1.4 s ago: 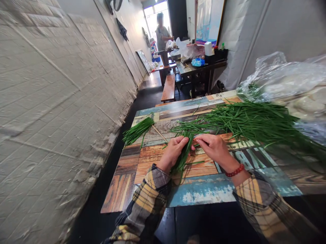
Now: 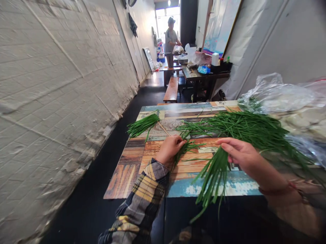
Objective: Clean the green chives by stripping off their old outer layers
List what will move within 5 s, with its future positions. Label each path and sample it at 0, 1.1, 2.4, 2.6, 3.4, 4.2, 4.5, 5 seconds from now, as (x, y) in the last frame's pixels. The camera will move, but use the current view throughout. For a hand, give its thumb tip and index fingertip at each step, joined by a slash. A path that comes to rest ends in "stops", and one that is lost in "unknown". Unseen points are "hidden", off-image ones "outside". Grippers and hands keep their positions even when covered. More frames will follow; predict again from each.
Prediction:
bunch of green chives on a bamboo skewer: (215, 172) (184, 161) (185, 159) (186, 159) (186, 159) (186, 158) (193, 159) (197, 158)
handful of loose green chives: (194, 129) (194, 129) (194, 129) (194, 129) (194, 129) (194, 129) (194, 129) (199, 125)
left hand: (184, 143)/(183, 145) (190, 142)/(189, 142) (192, 141)/(191, 142) (192, 141)/(191, 142) (189, 142)/(190, 144) (191, 143)/(193, 144) (184, 135)/(185, 135) (203, 128)/(206, 127)
right hand: (221, 145)/(216, 145) (194, 145)/(193, 146) (194, 144)/(190, 143) (194, 144)/(190, 143) (194, 144)/(191, 145) (195, 143)/(194, 143) (204, 146)/(203, 146) (207, 146)/(206, 146)

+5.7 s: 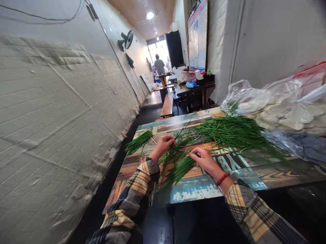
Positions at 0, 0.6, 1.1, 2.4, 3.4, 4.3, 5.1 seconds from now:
bunch of green chives on a bamboo skewer: (183, 167) (181, 168) (185, 164) (173, 164) (174, 163) stops
handful of loose green chives: (174, 148) (178, 149) (183, 146) stops
left hand: (176, 140)/(176, 142) (171, 146)/(172, 148) (167, 145)/(168, 146) (174, 146)/(174, 150) (175, 148)/(176, 149) stops
right hand: (191, 155)/(191, 155) (189, 154)/(190, 155) (187, 145)/(186, 146) (176, 150)/(175, 152) (178, 150)/(177, 151) (178, 150)/(177, 151) (178, 150)/(178, 147)

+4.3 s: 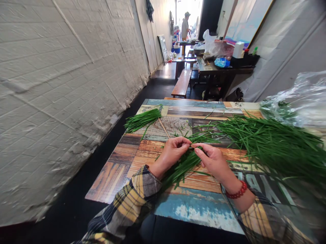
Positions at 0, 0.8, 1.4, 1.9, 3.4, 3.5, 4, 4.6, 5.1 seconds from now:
bunch of green chives on a bamboo skewer: (185, 165) (186, 166) (187, 169) (186, 174) (186, 167) stops
left hand: (191, 145)/(193, 146) (189, 147)/(191, 148) (186, 144)/(190, 145) (183, 149)/(185, 150) (186, 141)/(182, 139) (186, 141)/(181, 139) (187, 139)/(183, 137) (193, 152)/(194, 152) (192, 145)/(191, 147)
right hand: (195, 149)/(191, 148) (195, 149)/(193, 143) (198, 154)/(199, 153) (198, 159)/(198, 156) (200, 152)/(196, 144) (200, 153)/(196, 144) (203, 148)/(198, 144) (200, 149)/(195, 146) (200, 150)/(197, 148)

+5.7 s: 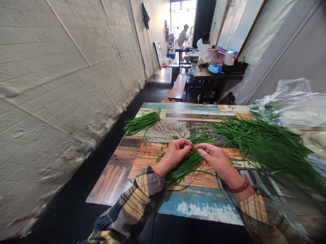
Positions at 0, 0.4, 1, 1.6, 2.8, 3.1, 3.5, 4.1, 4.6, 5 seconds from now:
bunch of green chives on a bamboo skewer: (187, 165) (188, 165) (187, 165) (188, 172) (187, 168) (188, 167) (188, 165) (191, 170) (192, 165) (193, 164)
handful of loose green chives: (195, 140) (195, 140) (195, 140) (195, 140) (195, 140) (195, 140) (195, 140) (185, 145) (190, 142) (186, 144)
left hand: (193, 147)/(193, 148) (192, 148)/(194, 148) (192, 149)/(196, 150) (181, 141)/(184, 140) (183, 141)/(184, 144) (186, 141)/(185, 145) (190, 145)/(187, 148) (176, 136)/(179, 134) (182, 148)/(183, 148) (173, 133)/(175, 129)
right hand: (197, 151)/(193, 148) (197, 150)/(194, 148) (198, 150)/(196, 144) (197, 158)/(198, 155) (196, 156)/(197, 154) (198, 153)/(198, 151) (201, 151)/(197, 146) (201, 157)/(196, 152) (204, 153)/(200, 148) (207, 152)/(202, 147)

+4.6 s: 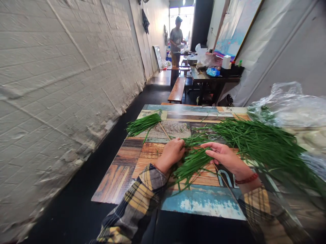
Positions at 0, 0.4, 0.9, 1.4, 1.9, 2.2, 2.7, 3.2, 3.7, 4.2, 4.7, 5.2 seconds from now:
bunch of green chives on a bamboo skewer: (194, 163) (195, 162) (195, 165) (198, 161) (208, 145) (209, 153) (199, 168) (199, 165) (187, 170) stops
left hand: (184, 147)/(185, 148) (176, 133)/(177, 130) (182, 155)/(180, 152) (180, 137)/(182, 137) (177, 138)/(179, 140) (184, 150)/(188, 152) (179, 153)/(182, 155) (182, 142)/(183, 142) (191, 149)/(191, 150) (194, 157)/(192, 159) (194, 150)/(190, 152) (198, 155)/(194, 155)
right hand: (205, 151)/(201, 147) (208, 150)/(203, 146) (207, 153)/(202, 149) (211, 150)/(206, 146) (228, 141)/(226, 136) (228, 147)/(225, 141) (215, 159)/(211, 155) (216, 159)/(212, 152) (202, 162)/(200, 155) (199, 159)/(196, 154) stops

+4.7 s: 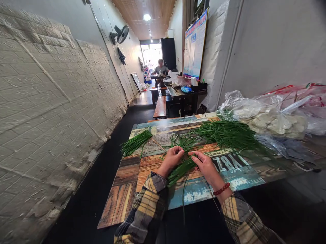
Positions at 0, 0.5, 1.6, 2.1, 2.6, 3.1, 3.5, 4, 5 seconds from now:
bunch of green chives on a bamboo skewer: (182, 169) (182, 170) (183, 170) (183, 170) (184, 165) (194, 162) (222, 187) (240, 216) (224, 230)
left hand: (185, 151)/(183, 154) (189, 153)/(187, 155) (190, 154)/(189, 155) (191, 156)/(190, 158) (191, 156)/(191, 160) (196, 153)/(194, 153) (232, 184)/(230, 176) (253, 191)/(254, 191) (241, 231)/(237, 224)
right hand: (191, 157)/(189, 154) (192, 157)/(189, 155) (192, 157)/(190, 156) (192, 158)/(191, 152) (198, 153)/(192, 150) (210, 154)/(203, 154) (240, 178)/(230, 175) (256, 188)/(248, 188) (233, 207)/(224, 195)

